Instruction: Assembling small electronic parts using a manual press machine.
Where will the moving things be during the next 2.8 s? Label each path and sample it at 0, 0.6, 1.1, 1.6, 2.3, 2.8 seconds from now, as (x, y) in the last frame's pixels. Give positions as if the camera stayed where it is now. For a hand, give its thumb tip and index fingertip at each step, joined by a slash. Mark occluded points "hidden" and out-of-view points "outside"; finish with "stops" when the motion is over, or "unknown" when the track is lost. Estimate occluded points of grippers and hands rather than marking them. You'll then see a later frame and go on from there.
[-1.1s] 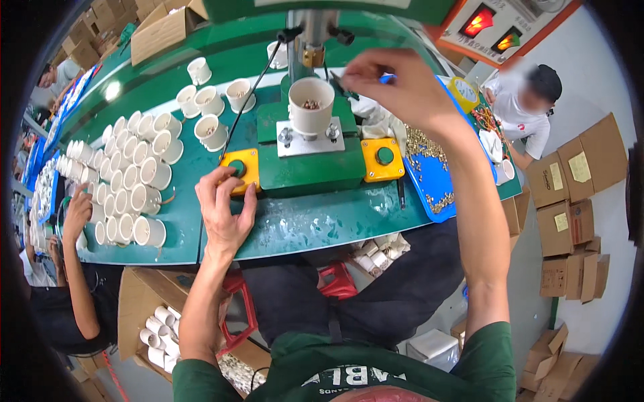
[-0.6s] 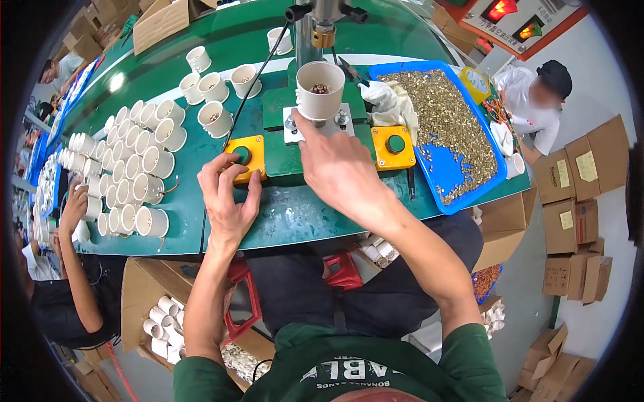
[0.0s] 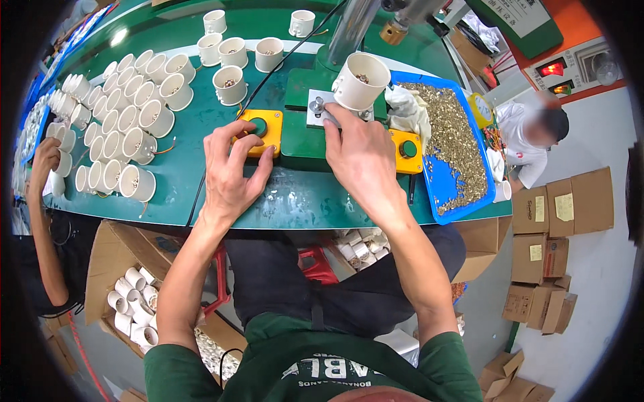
tiny metal contact piece: hidden (330, 126) (342, 131) (396, 91) (367, 70) (362, 76)
right hand: (332, 124)/(332, 114) (335, 131)/(336, 125) (350, 134)/(357, 133) (399, 103)/(397, 96) (377, 75)/(374, 64) (369, 78)/(375, 76)

